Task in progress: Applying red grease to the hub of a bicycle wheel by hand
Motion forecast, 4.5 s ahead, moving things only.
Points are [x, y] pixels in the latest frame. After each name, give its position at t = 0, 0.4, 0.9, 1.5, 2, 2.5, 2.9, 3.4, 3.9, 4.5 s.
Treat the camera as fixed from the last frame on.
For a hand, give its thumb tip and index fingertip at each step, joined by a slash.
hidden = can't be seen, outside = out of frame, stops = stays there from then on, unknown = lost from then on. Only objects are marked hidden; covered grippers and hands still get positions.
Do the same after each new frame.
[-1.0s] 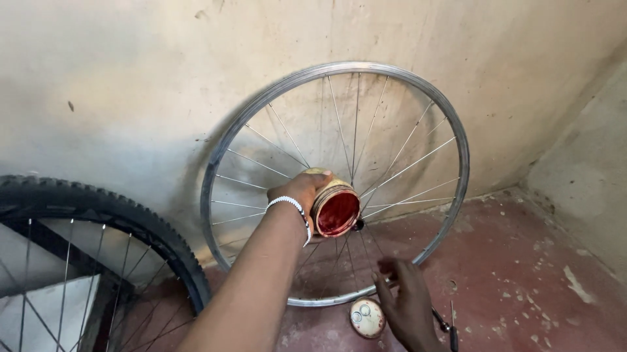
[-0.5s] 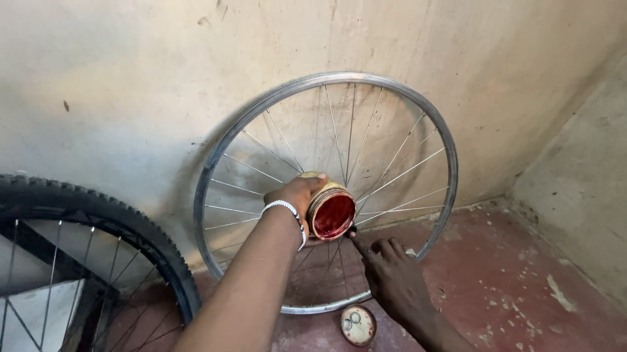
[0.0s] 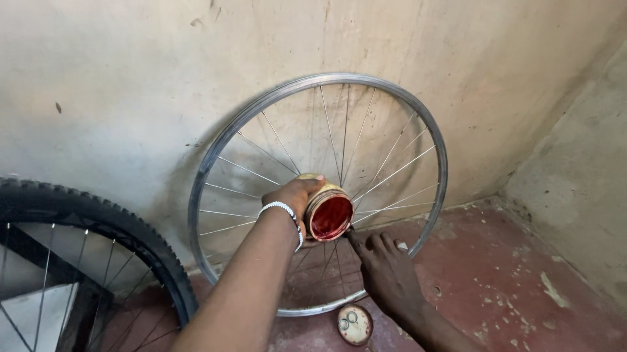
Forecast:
open yellowish jar of red grease: [323, 208] [323, 211] [339, 213] [365, 234] [355, 239] [344, 238] [337, 241] [335, 239] [343, 234] [326, 213]
left hand: [318, 180]/[304, 196] [321, 184]/[297, 203] [342, 184]/[319, 196] [376, 207]/[321, 212] [355, 206]/[299, 232] [338, 203]/[293, 234] [328, 207]/[283, 242] [336, 197]/[279, 237] [343, 200]/[285, 231] [314, 175]/[282, 210]
right hand: [366, 261]/[352, 228] [366, 263]/[352, 248] [383, 272]/[370, 235] [393, 314]/[379, 275] [380, 302]/[368, 277] [397, 301]/[372, 274] [403, 301]/[369, 273] [393, 295]/[366, 275] [383, 294]/[367, 270] [393, 312]/[379, 309]

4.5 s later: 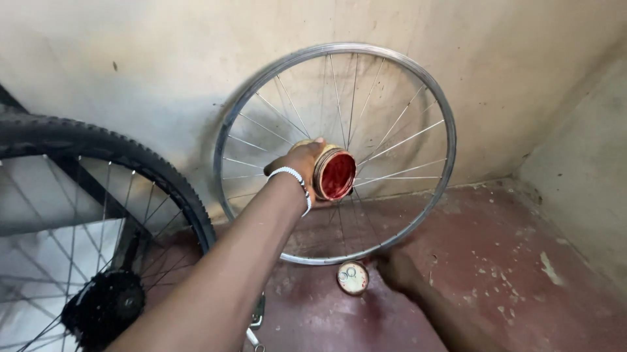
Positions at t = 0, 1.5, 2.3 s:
open yellowish jar of red grease: [326, 171] [326, 161] [332, 154]
left hand: [318, 139]/[291, 167] [320, 131]/[310, 153] [323, 121]/[309, 150]
right hand: [382, 265]/[371, 262] [359, 237]/[363, 235] [373, 209]/[361, 193]

